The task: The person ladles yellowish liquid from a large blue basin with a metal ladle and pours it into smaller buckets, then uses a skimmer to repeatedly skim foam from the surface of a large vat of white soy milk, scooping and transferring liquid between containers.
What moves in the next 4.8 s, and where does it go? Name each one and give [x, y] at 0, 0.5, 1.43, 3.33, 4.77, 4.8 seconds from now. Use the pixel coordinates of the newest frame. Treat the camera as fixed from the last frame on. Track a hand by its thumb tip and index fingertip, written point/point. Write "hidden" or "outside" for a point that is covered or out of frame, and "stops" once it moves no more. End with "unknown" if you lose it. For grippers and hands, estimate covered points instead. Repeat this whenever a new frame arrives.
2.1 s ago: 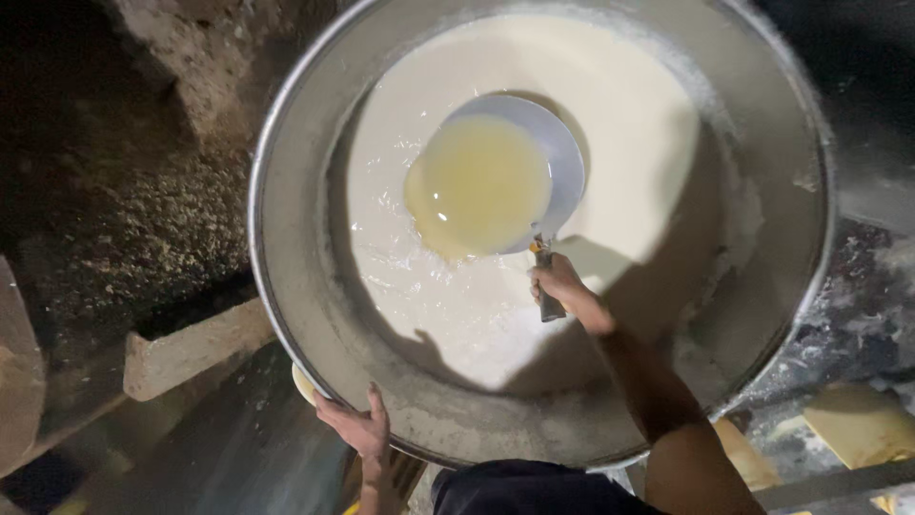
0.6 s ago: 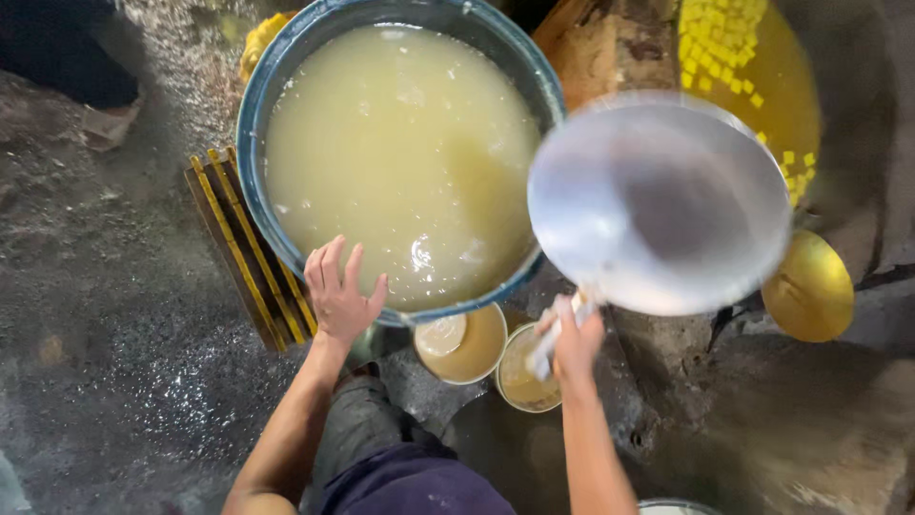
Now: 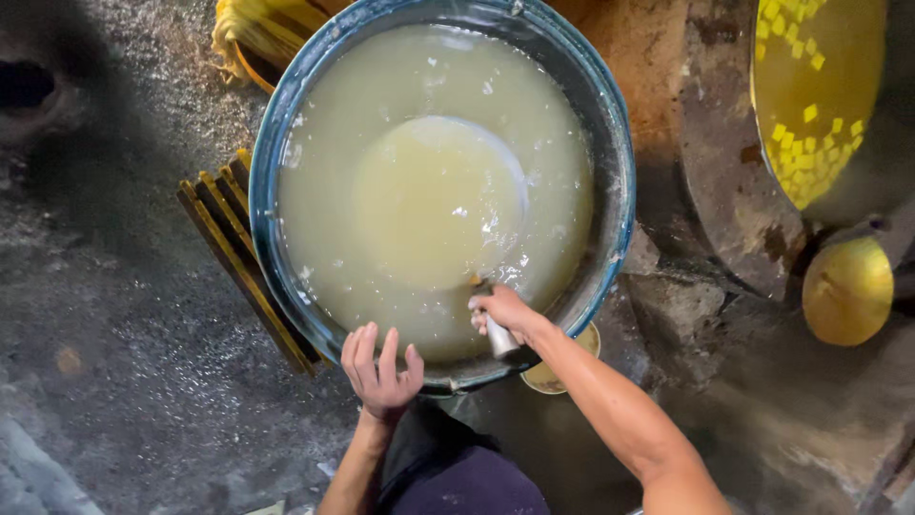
large metal ladle with short handle: [440, 205] [434, 222] [636, 512] outside [431, 188] [430, 188]
left hand: [404, 344]/[389, 329] [374, 342]/[363, 326] unknown
right hand: [471, 304]/[472, 293] [467, 346]/[470, 345] outside outside [460, 293]/[460, 289] [458, 296]/[458, 293]

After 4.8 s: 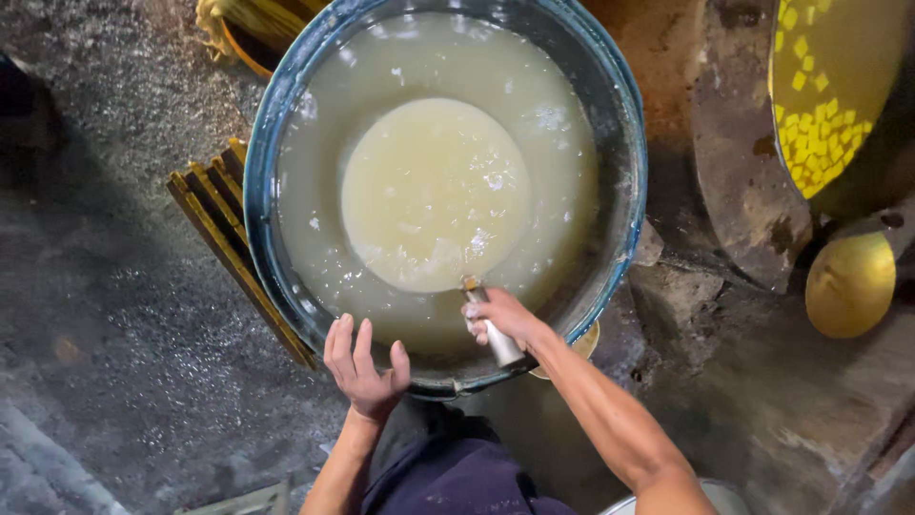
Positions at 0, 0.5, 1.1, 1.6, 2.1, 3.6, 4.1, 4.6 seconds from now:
large metal ladle with short handle: [436, 199] [511, 266] [643, 481] [620, 514] [603, 489] outside [649, 498] outside
left hand: [392, 341]/[365, 323] [365, 330]/[342, 309] [491, 368]/[489, 355] [586, 475]/[624, 454] [598, 473]/[638, 454] [615, 477]/[654, 470] [622, 486]/[657, 481] [624, 496]/[662, 493]
right hand: [467, 311]/[466, 307] [513, 408]/[515, 409] outside outside [563, 502]/[560, 504] outside [618, 514]/[627, 511] outside

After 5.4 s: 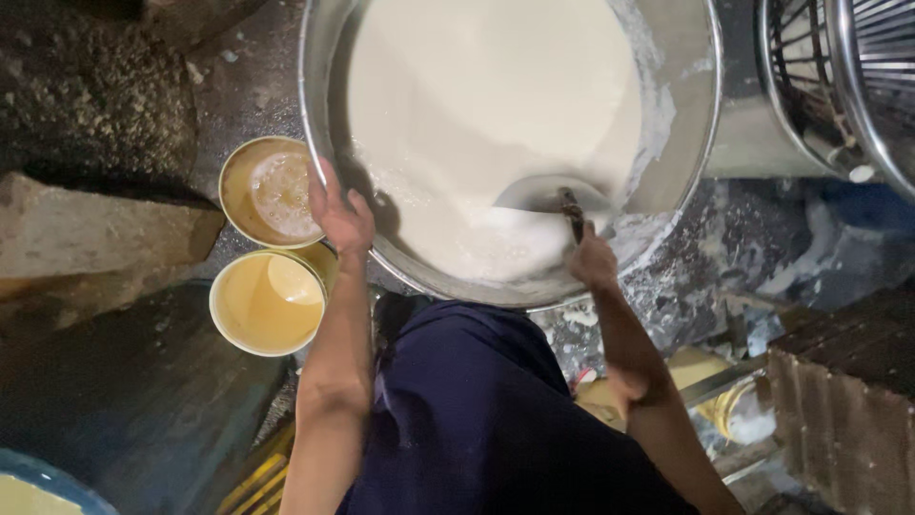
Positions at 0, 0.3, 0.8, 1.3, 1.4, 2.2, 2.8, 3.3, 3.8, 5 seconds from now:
large metal ladle with short handle: [553, 197] [582, 206] [583, 94] [480, 70] [462, 65] [427, 83] [482, 88] [554, 102] [588, 141] hidden
left hand: [355, 183]/[316, 143] [352, 188]/[314, 147] [350, 189]/[296, 144] [346, 187]/[292, 142] [342, 189]/[289, 144] [347, 179]/[286, 144] [350, 175]/[289, 142] [348, 180]/[287, 137] [357, 178]/[290, 135] [341, 405]/[341, 403]
right hand: [568, 248]/[586, 223] [619, 258]/[623, 237] [561, 136]/[578, 116] unknown

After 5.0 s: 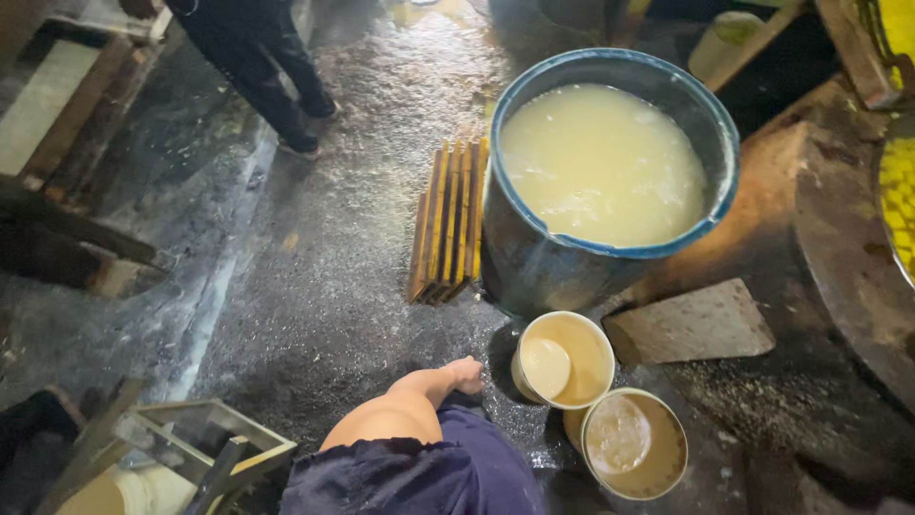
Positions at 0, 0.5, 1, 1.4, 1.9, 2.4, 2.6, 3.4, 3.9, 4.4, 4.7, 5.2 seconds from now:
left hand: [488, 385]/[482, 377] [460, 371]/[453, 361] [486, 377]/[479, 368] [505, 392]/[505, 379] [506, 385]/[501, 375] [510, 390]/[508, 384] [509, 391]/[500, 381] [598, 471]/[604, 460] outside outside outside outside

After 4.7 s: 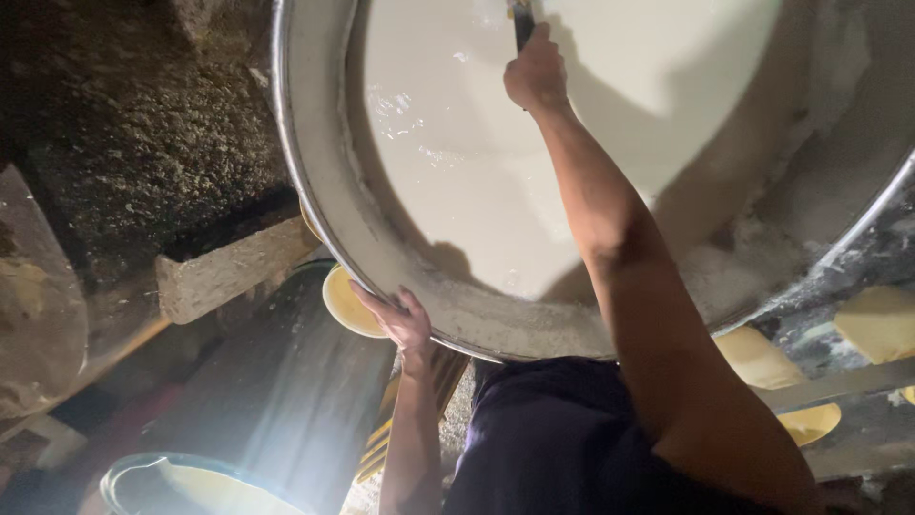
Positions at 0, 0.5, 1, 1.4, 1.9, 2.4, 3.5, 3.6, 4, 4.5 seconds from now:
large metal ladle with short handle: [520, 10] [441, 43] [518, 121] [604, 156] [672, 183] [747, 3] [710, 99] [703, 111] [660, 152] [574, 150]
left hand: [399, 281]/[339, 274] [397, 277]/[335, 268] [397, 267]/[329, 257] [401, 261]/[331, 251] [405, 255]/[339, 242] [402, 262]/[336, 247] [397, 266]/[336, 255] stops
right hand: [512, 52]/[536, 22] [483, 87]/[505, 57] [542, 159]/[561, 139] [606, 202]/[631, 182] [712, 218]/[724, 211] [773, 146]/[811, 107] [673, 131]/[709, 139] [665, 145]/[698, 153] [629, 187]/[654, 192] [561, 213]/[587, 201]

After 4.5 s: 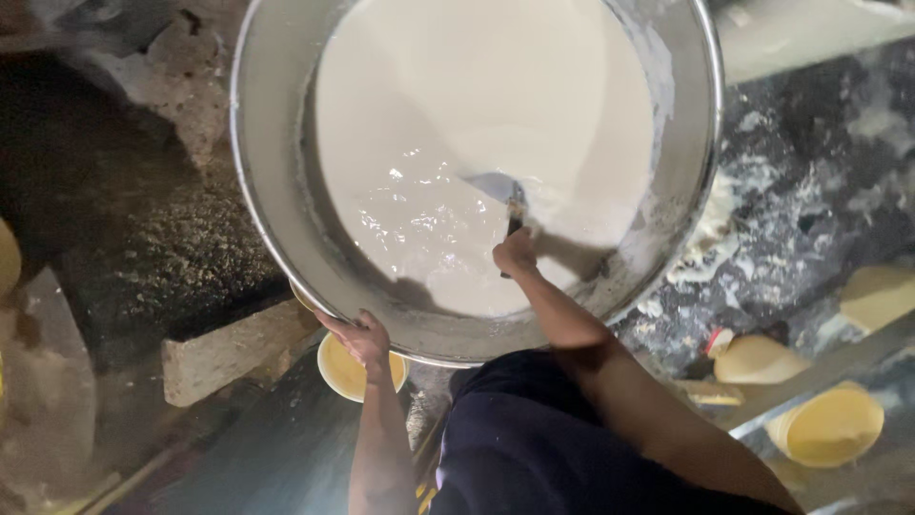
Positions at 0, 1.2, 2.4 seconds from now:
large metal ladle with short handle: [499, 189] [110, 224] outside
left hand: [357, 301]/[297, 299] [370, 453]/[370, 466] outside
right hand: [502, 242]/[523, 229] [295, 275]/[285, 260] outside

